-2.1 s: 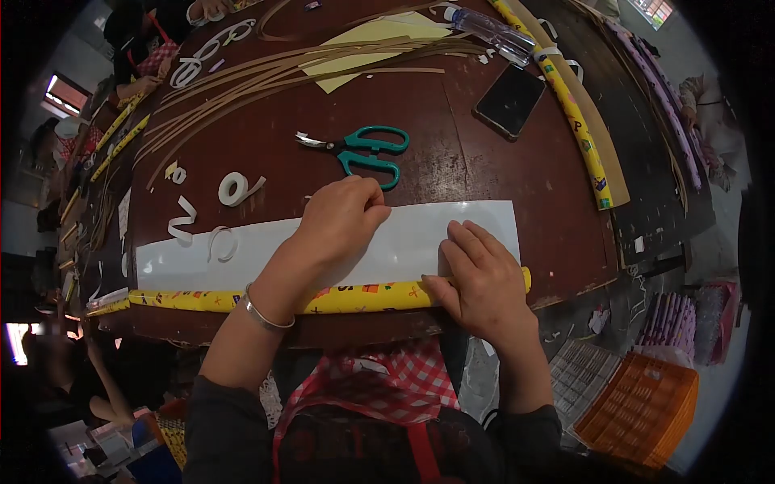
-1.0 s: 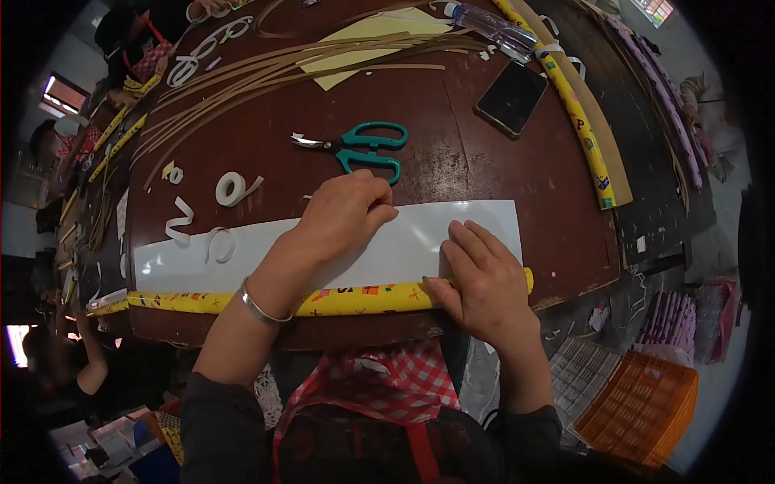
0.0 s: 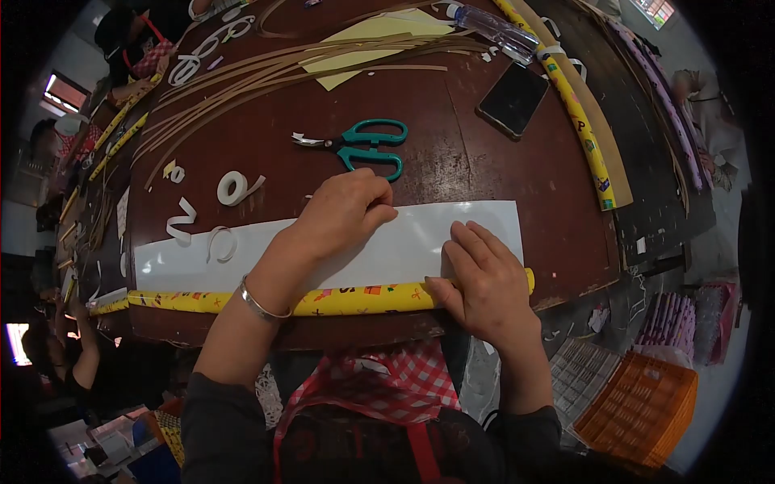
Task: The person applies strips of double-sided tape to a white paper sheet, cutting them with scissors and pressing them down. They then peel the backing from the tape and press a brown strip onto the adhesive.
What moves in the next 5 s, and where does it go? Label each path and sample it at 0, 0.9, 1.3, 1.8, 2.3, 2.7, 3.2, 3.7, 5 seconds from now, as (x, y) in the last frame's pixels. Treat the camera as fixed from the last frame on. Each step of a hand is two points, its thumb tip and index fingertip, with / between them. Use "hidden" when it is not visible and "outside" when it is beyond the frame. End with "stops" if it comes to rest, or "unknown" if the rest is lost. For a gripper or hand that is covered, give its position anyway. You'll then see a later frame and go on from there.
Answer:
long white tape backing strip: hidden hidden (381, 210) (334, 216) (234, 231) (206, 232) (172, 223) (126, 203) (154, 208)
left hand: (390, 214)/(378, 207) (388, 213)/(380, 216) (373, 212)/(367, 214) (319, 223)/(318, 223) (205, 245)/(203, 243) (173, 244)/(173, 243) (140, 245)/(143, 248) (113, 217)/(117, 217) (310, 73)/(305, 76)

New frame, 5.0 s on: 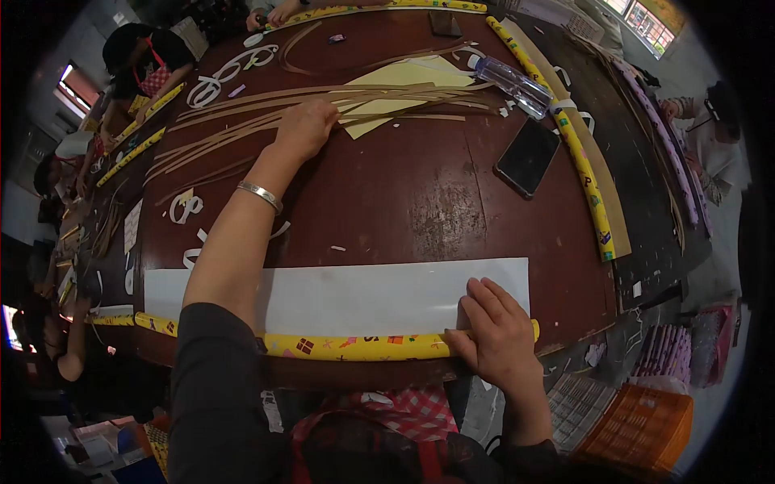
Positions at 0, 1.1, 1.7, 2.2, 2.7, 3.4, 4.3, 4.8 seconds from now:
long brown paper strip: (248, 159) (316, 136) (318, 257) (322, 265) (315, 269) (312, 268) (314, 268) (302, 274)
left hand: (336, 118)/(331, 120) (424, 139)/(423, 128) (395, 306)/(401, 304) (391, 303)/(398, 298) (390, 298)/(396, 291) (381, 284)/(384, 279) stops
right hand: (449, 334)/(468, 301) (449, 332)/(469, 302) (452, 329)/(472, 302) (467, 322)/(475, 313) (500, 313)/(507, 312) (534, 275)/(537, 276) (533, 267)/(536, 271) unknown

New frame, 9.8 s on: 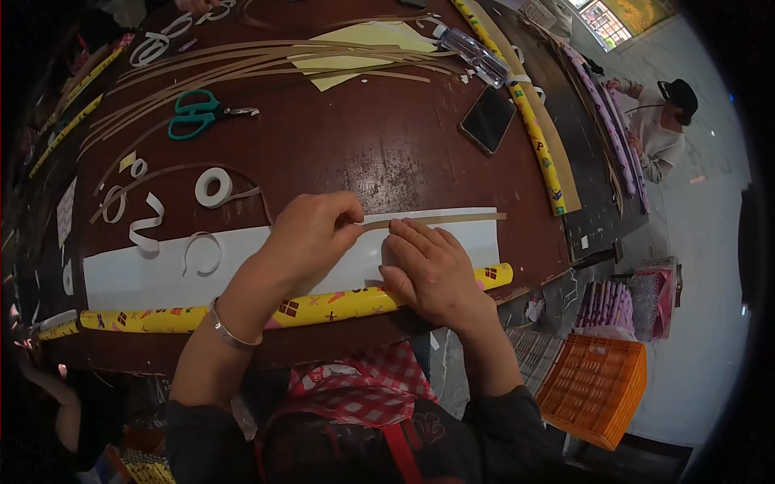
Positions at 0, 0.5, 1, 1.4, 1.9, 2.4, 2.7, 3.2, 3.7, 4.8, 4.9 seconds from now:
long brown paper strip: (274, 230) (277, 224) (258, 243) (233, 255) (211, 255) (210, 253) (208, 252) stops
left hand: (358, 229)/(355, 226) (342, 261)/(354, 250) (245, 248)/(249, 239) (221, 255)/(221, 251) (204, 252)/(201, 252) (201, 250)/(198, 252) (200, 249)/(197, 252) (196, 245)/(193, 248) stops

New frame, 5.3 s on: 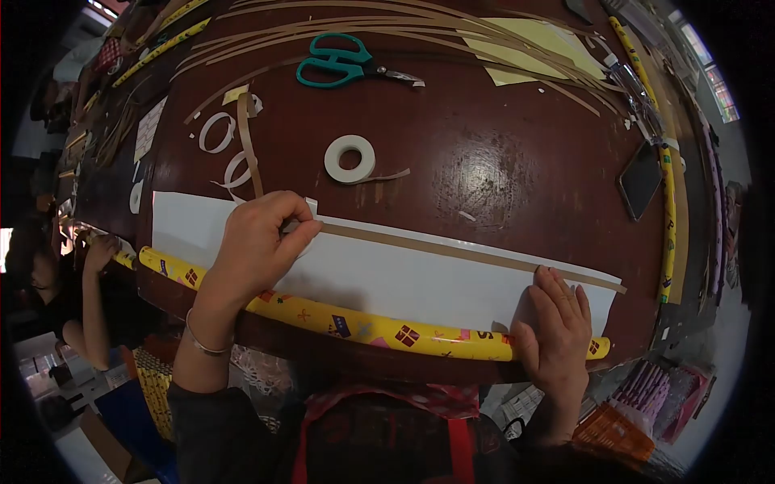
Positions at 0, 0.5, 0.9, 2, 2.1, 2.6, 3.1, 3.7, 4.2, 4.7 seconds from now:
yellow wrapping paper roll with white unrolled flap: (363, 329) (363, 329) (363, 329) (363, 329) (363, 329) (363, 329) (317, 311) (411, 346) (432, 350) (442, 356)
long brown paper strip: (326, 227) (323, 233) (324, 231) (326, 231) (326, 229) (302, 227) (290, 224) (412, 270) (435, 275) (458, 277)
small curled white tape backing: (311, 208) (311, 208) (311, 208) (311, 208) (311, 208) (311, 208) (311, 208) (311, 208) (311, 208) (459, 217)
left hand: (313, 226)/(298, 226) (310, 228)/(295, 230) (311, 228)/(296, 229) (313, 227)/(300, 225) (312, 227)/(300, 223) (287, 210)/(285, 207) (252, 310)/(241, 286) (370, 360)/(372, 341) (417, 326)/(412, 293) (451, 254)/(444, 236)
right hand: (517, 326)/(534, 293) (517, 326)/(534, 294) (516, 326)/(534, 293) (382, 332)/(414, 280) (381, 328)/(412, 280) (382, 329)/(412, 283) (383, 328)/(412, 277) (439, 338)/(463, 301) (458, 332)/(480, 296) (455, 335)/(480, 308)

